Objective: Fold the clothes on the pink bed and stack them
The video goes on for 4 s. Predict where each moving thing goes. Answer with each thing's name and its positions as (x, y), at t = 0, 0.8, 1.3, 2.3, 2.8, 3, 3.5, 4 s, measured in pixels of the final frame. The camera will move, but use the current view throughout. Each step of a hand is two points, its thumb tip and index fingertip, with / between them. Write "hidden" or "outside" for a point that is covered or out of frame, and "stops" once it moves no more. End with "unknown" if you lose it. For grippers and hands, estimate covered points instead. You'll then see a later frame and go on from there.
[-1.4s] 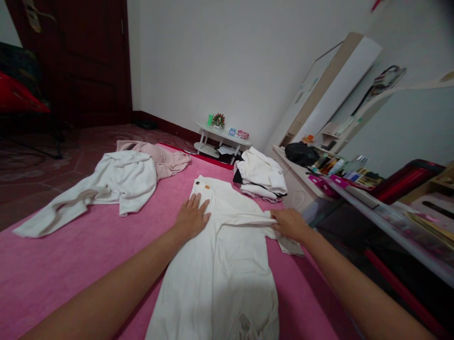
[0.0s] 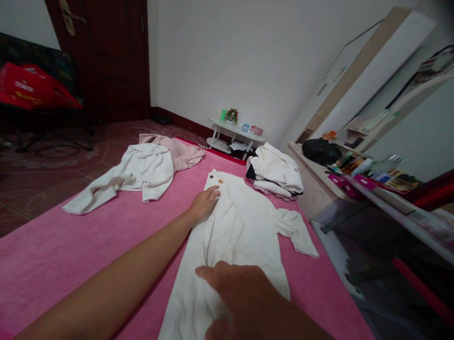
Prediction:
white long-sleeved top: (231, 250) (232, 246) (230, 252) (231, 267) (236, 271) (236, 269) (241, 265) (222, 249)
left hand: (217, 191)/(219, 186) (223, 197)/(224, 187) (220, 201)/(222, 193) (221, 188)/(221, 187) (226, 237)/(229, 227) (235, 222)/(231, 224) (235, 147)/(240, 149) (186, 174)/(180, 182)
right hand: (211, 332)/(201, 270) (216, 248)/(211, 246) (300, 222)/(307, 217) outside/(249, 292) (295, 335)/(297, 314) outside/(296, 337) (284, 332)/(294, 332) (258, 224)/(253, 218)

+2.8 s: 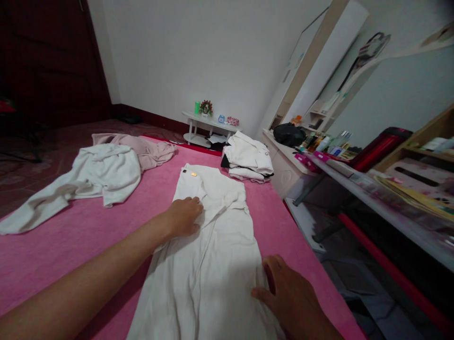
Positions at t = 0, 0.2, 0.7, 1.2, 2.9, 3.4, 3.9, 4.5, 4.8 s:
white long-sleeved top: (207, 253) (206, 251) (200, 244) (194, 237) hidden (198, 236) (198, 225) (195, 245) (193, 257)
left hand: (196, 225)/(200, 215) (203, 209)/(200, 212) (188, 135)/(197, 138) (146, 170)/(142, 180) unknown
right hand: (259, 292)/(262, 275) (258, 297)/(262, 293) (241, 290)/(250, 288) (224, 207)/(221, 203) unknown

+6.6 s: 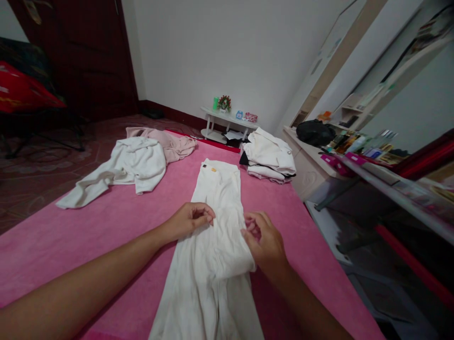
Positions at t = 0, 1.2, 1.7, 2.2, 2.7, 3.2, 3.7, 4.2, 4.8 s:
white long-sleeved top: (214, 247) (209, 247) (214, 247) (214, 249) (216, 245) (217, 199) (219, 207) stops
left hand: (215, 218)/(215, 220) (208, 233)/(216, 221) (179, 240)/(193, 233) unknown
right hand: (243, 235)/(241, 223) (217, 252)/(217, 239) (262, 252)/(245, 244) (254, 260)/(240, 239) (245, 248)/(233, 243) (244, 191)/(242, 195) (243, 213)/(248, 201) (247, 209)/(249, 205) (242, 194)/(242, 195)

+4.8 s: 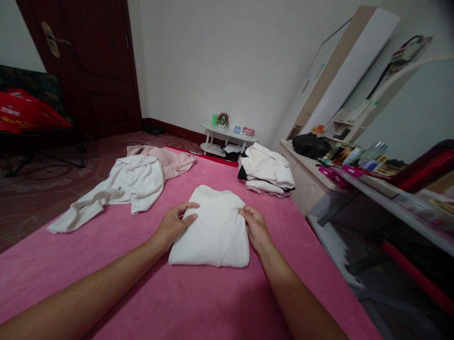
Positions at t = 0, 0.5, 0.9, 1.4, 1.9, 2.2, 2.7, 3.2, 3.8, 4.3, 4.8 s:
white long-sleeved top: (214, 228) (211, 229) (217, 229) (217, 231) (211, 221) (210, 221) (224, 194) (270, 216) (281, 211) (264, 211) (263, 214)
left hand: (199, 216)/(198, 209) (219, 221)/(222, 207) (217, 220)/(220, 207) (217, 220)/(221, 208) (208, 214)/(214, 202) (204, 207)/(209, 200) (182, 185)/(200, 187) (194, 194)/(203, 192) (204, 201)/(208, 197) (206, 204)/(209, 200) (207, 204)/(210, 200)
right hand: (239, 213)/(239, 214) (220, 214)/(219, 201) (235, 202)/(236, 200) (240, 195)/(239, 194) (199, 262)/(196, 230) (220, 258)/(201, 233) (248, 188)/(240, 178) (298, 216)/(296, 215) (307, 205)/(305, 198) (245, 222)/(243, 216) (261, 209)/(266, 206)

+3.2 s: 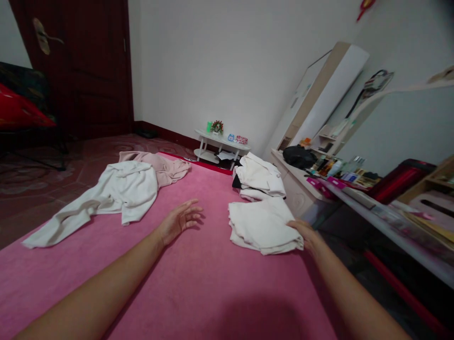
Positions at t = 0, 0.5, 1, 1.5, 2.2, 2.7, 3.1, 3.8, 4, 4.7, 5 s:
white long-sleeved top: (264, 226) (274, 221) (259, 221) (257, 223) (284, 203) (274, 209) (273, 210) (270, 209) (273, 209) (274, 214) (269, 229)
left hand: (191, 204)/(200, 201) (201, 210)/(204, 207) (203, 214)/(205, 210) stops
right hand: (290, 225)/(288, 224) (298, 215)/(296, 208) (241, 232)/(239, 225) (256, 219)/(260, 215) (293, 208)/(294, 196) (290, 228)/(282, 219) (281, 224)/(280, 207) (281, 210)/(279, 205) (278, 220)/(274, 209) (280, 202)/(277, 197) (281, 221)/(280, 217)

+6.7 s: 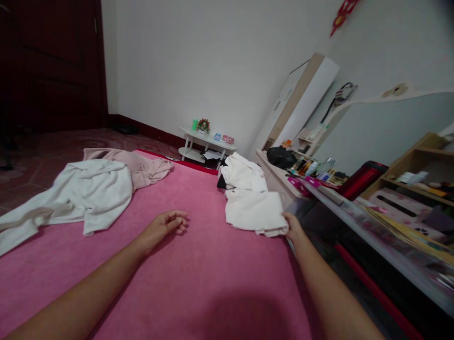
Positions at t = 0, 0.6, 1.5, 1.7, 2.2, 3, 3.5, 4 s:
white long-sleeved top: (256, 212) (264, 219) stops
right hand: (278, 215)/(277, 218) (285, 225)/(289, 221) (246, 201)/(247, 195) (242, 203)/(243, 203) (237, 200)/(241, 198) (220, 213)/(231, 206) (217, 217)/(225, 208) (216, 217)/(224, 208)

